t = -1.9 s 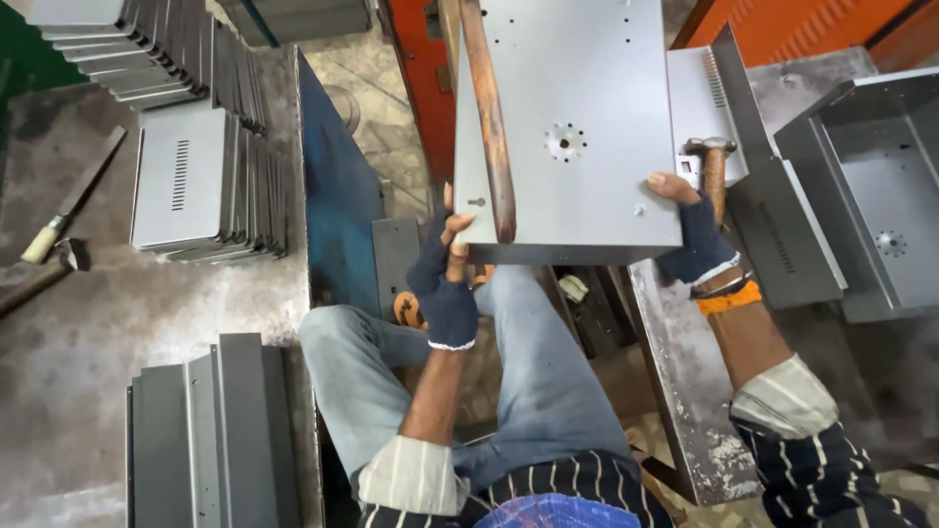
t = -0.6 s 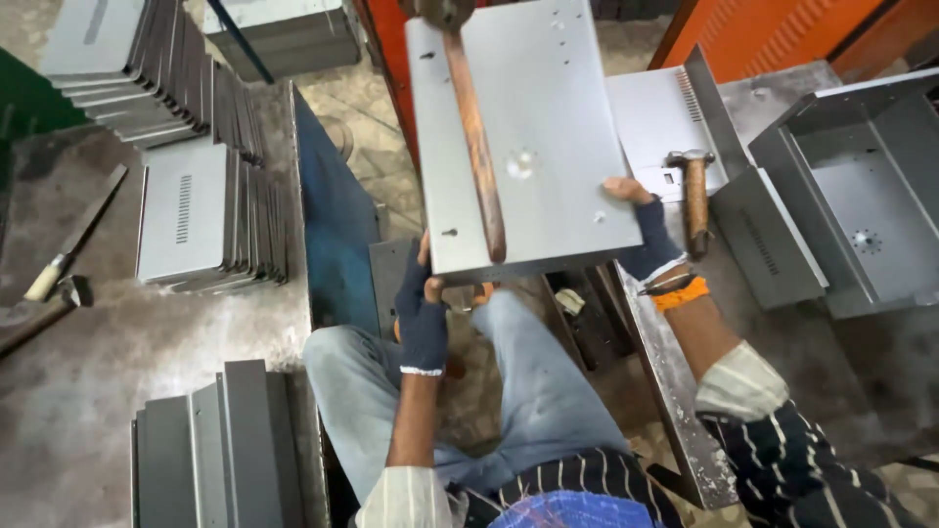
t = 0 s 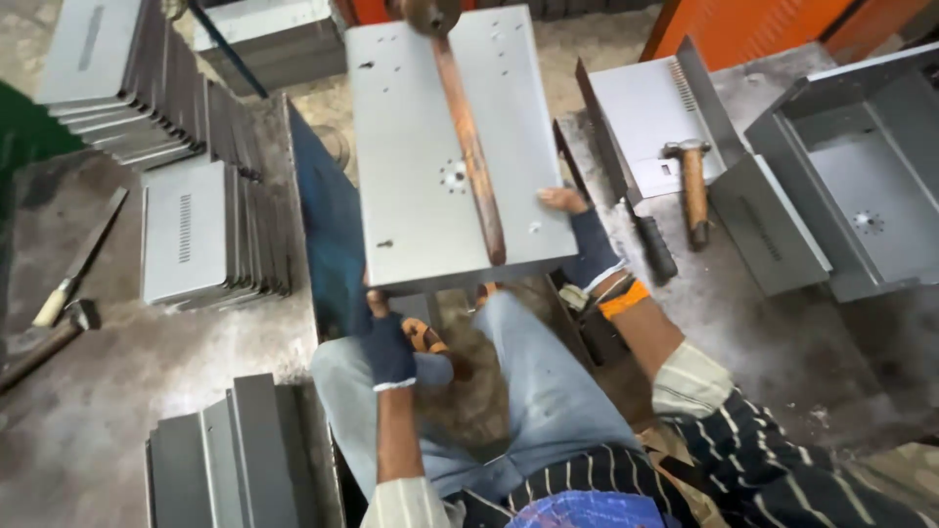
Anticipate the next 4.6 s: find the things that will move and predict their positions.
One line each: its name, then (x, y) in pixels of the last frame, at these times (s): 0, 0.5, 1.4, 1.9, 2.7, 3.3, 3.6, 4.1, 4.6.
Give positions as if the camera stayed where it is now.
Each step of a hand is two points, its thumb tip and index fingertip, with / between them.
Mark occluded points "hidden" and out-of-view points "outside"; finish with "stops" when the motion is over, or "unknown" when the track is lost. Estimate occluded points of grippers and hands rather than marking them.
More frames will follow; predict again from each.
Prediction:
gray sheet-metal enclosure with vented ends: (458, 150) (449, 150) (490, 253) (533, 224) (606, 197) (600, 176) (599, 175) (589, 165) (603, 175)
left hand: (374, 289)/(379, 270) (367, 280)/(376, 289) (464, 222)/(410, 209) (472, 219)/(434, 187) (494, 269)/(467, 211) (497, 269)/(464, 210) (486, 241)/(452, 195) (400, 219)/(448, 201) (398, 236)/(456, 208)
right hand: (555, 199)/(544, 190) (514, 241)/(531, 202) (520, 194)/(525, 154) (503, 168)/(525, 183) (526, 179)/(560, 194) (525, 187)/(562, 194) (513, 157)/(550, 175) (505, 164)/(537, 171) (521, 182)/(553, 184)

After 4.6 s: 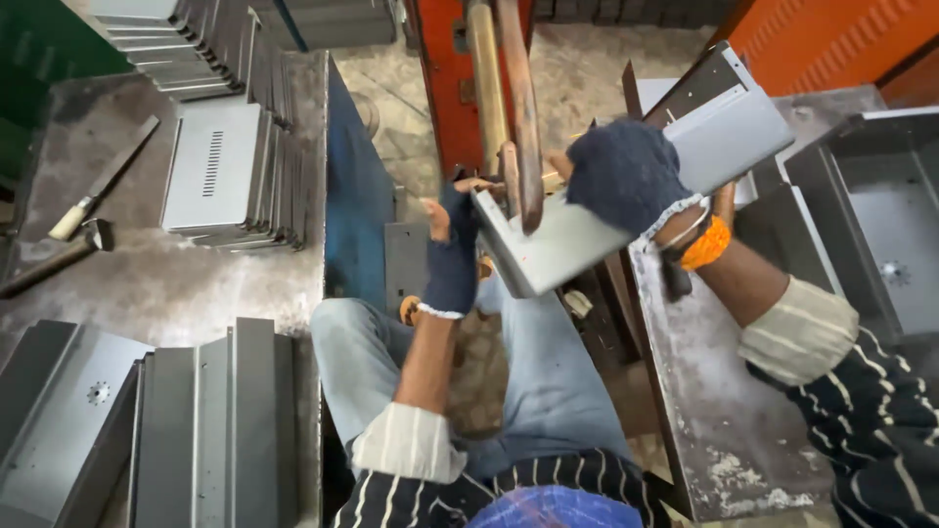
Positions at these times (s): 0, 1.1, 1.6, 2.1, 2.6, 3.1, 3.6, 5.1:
gray sheet-metal enclosure with vented ends: (638, 176) (436, 274) (392, 180) (388, 186) (385, 182) (393, 184) (397, 179) (403, 239)
left hand: (423, 203)/(484, 185) (476, 214)/(446, 241) (471, 163)/(449, 176) (461, 179)/(448, 183) (468, 167)/(450, 173) (470, 167)/(451, 176) (472, 184)/(459, 180) (479, 220)/(460, 216)
right hand: (554, 170)/(586, 177) (603, 247)/(599, 217) (515, 254)/(535, 187) (514, 252)/(534, 186) (510, 250)/(532, 193) (519, 249)/(547, 182) (522, 250)/(550, 181) (539, 282)/(555, 205)

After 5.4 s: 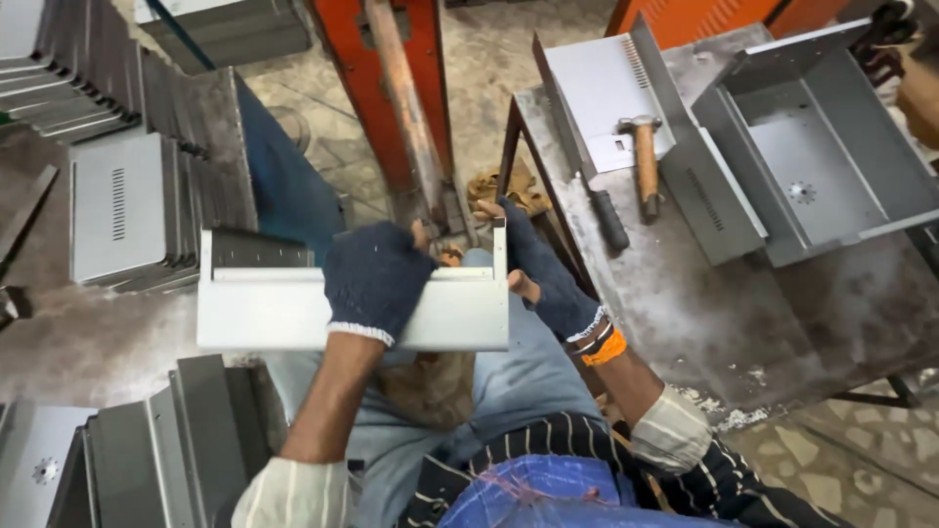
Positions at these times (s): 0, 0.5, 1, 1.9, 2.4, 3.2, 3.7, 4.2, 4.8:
gray sheet-metal enclosure with vented ends: (352, 293) (615, 334) (883, 116) (742, 135) stops
gray folded sheet-metal chassis with punched holes: (176, 447) (176, 447) (176, 447) (176, 447) (177, 479) (309, 196) (553, 189) (481, 170) (484, 160)
small gray vented metal end panel: (117, 205) (117, 205) (117, 205) (117, 205) (117, 205) (117, 205) (117, 205) (117, 205) (131, 174)
left hand: (431, 233)/(408, 256) (699, 300)/(677, 327) (633, 267)/(632, 254) (286, 335)/(272, 313) (239, 425)/(205, 423) (317, 307)/(246, 295) (514, 267)/(512, 255) (326, 249)/(324, 257) (147, 212)/(118, 175)
right hand: (507, 280)/(486, 200) (747, 182)/(731, 228) (808, 90)/(824, 108) (393, 308)/(368, 288) (322, 387)/(279, 337) (456, 246)/(455, 234) (535, 259)/(519, 249) (504, 275)/(500, 259) (496, 293)/(491, 257)

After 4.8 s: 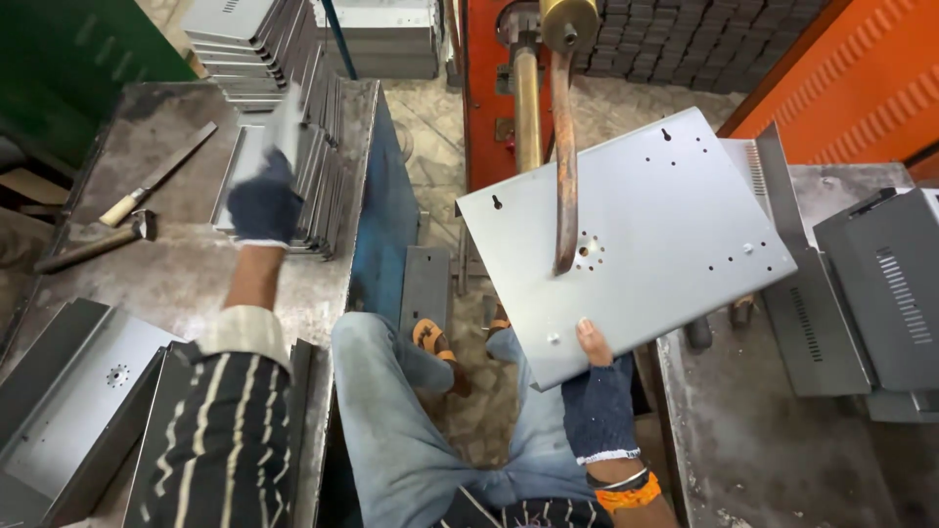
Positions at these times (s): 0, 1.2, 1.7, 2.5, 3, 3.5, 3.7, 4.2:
gray folded sheet-metal chassis with punched holes: (627, 242) (624, 245) (619, 243) (610, 236) (629, 185) (631, 165) stops
small gray vented metal end panel: (279, 150) (440, 339) (458, 301) (480, 288) (497, 234) (502, 210) (509, 206) (508, 201)
left hand: (279, 185)/(270, 148) (437, 335)/(479, 350) (452, 323)/(482, 351) (487, 314)/(503, 292) (554, 326)/(487, 239) (557, 303)/(489, 211) (560, 303)/(493, 212) (551, 295)/(495, 203)
right hand: (570, 363)/(578, 327) (590, 331)/(580, 316) (568, 364)/(573, 326) (564, 346)/(572, 316) (596, 261)/(591, 252) (599, 236)/(590, 228) (606, 235)/(593, 228) (600, 232)/(589, 227)

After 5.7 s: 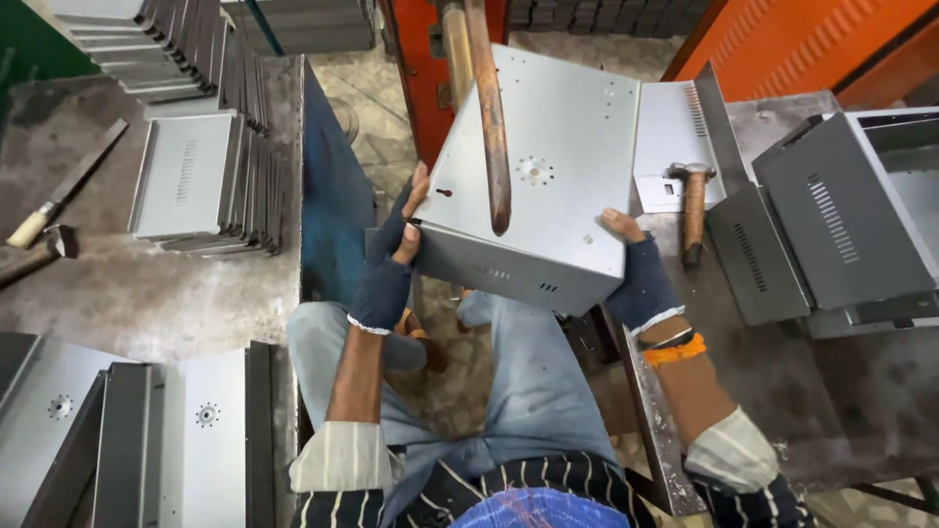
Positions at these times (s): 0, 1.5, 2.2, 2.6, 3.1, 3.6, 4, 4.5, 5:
gray folded sheet-metal chassis with punched holes: (536, 164) (566, 132) (572, 123) (577, 121) (565, 121) (519, 127) (495, 128) (461, 127) (548, 175)
small gray vented metal end panel: (511, 273) (556, 258) (565, 255) (577, 248) (564, 252) (517, 260) (485, 258) (441, 256) (497, 274)
left hand: (414, 226)/(429, 184) (453, 219)/(465, 202) (463, 228)/(470, 210) (481, 249)/(481, 208) (469, 245)/(440, 204) (428, 255)/(412, 221) (397, 254)/(381, 232) (360, 251)/(355, 231) (464, 239)/(440, 213)
right hand: (610, 217)/(592, 206) (650, 201)/(640, 193) (654, 190)/(640, 181) (665, 165)/(641, 156) (668, 171)/(649, 171) (599, 174)/(584, 168) (563, 185)/(547, 179) (533, 185)/(522, 171) (607, 212)/(582, 202)

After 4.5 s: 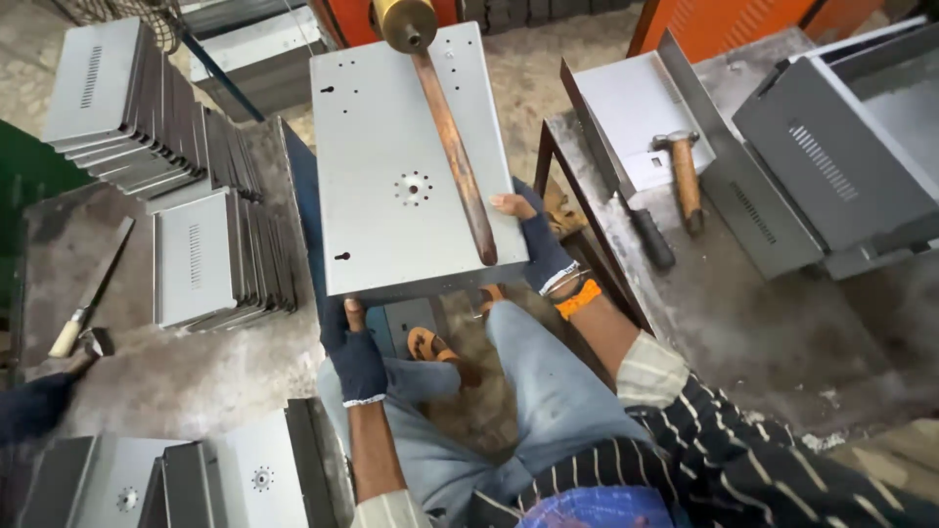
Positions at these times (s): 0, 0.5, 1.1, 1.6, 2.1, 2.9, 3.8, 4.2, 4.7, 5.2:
gray folded sheet-metal chassis with punched holes: (418, 161) (513, 184) (478, 247) (486, 248) (480, 260) (472, 247) (521, 234) (548, 188) (567, 177) (567, 174)
small gray vented metal end panel: (430, 286) (489, 290) (437, 339) (447, 333) (452, 342) (444, 329) (423, 282) (448, 262) (458, 263) (459, 263)
ball-peen hammer with light wooden handle: (685, 177) (685, 177) (685, 177) (665, 177) (564, 348) (546, 305) (625, 158) hidden hidden hidden
left hand: (351, 300)/(344, 282) (447, 264)/(420, 246) (357, 287)/(392, 293) (371, 276)/(399, 291) (378, 289)/(405, 292) (433, 298)/(373, 285) (425, 264)/(395, 221) (460, 258)/(424, 209) (467, 263)/(439, 206) (467, 265)/(439, 217)
right hand: (500, 198)/(488, 187) (579, 205)/(554, 201) (609, 210)/(638, 174) (660, 194)/(662, 196) (553, 324)/(561, 298) (538, 316)/(538, 278) (499, 219)/(493, 199) (489, 171)/(518, 191) (498, 174)/(533, 189) (495, 176)/(532, 191)

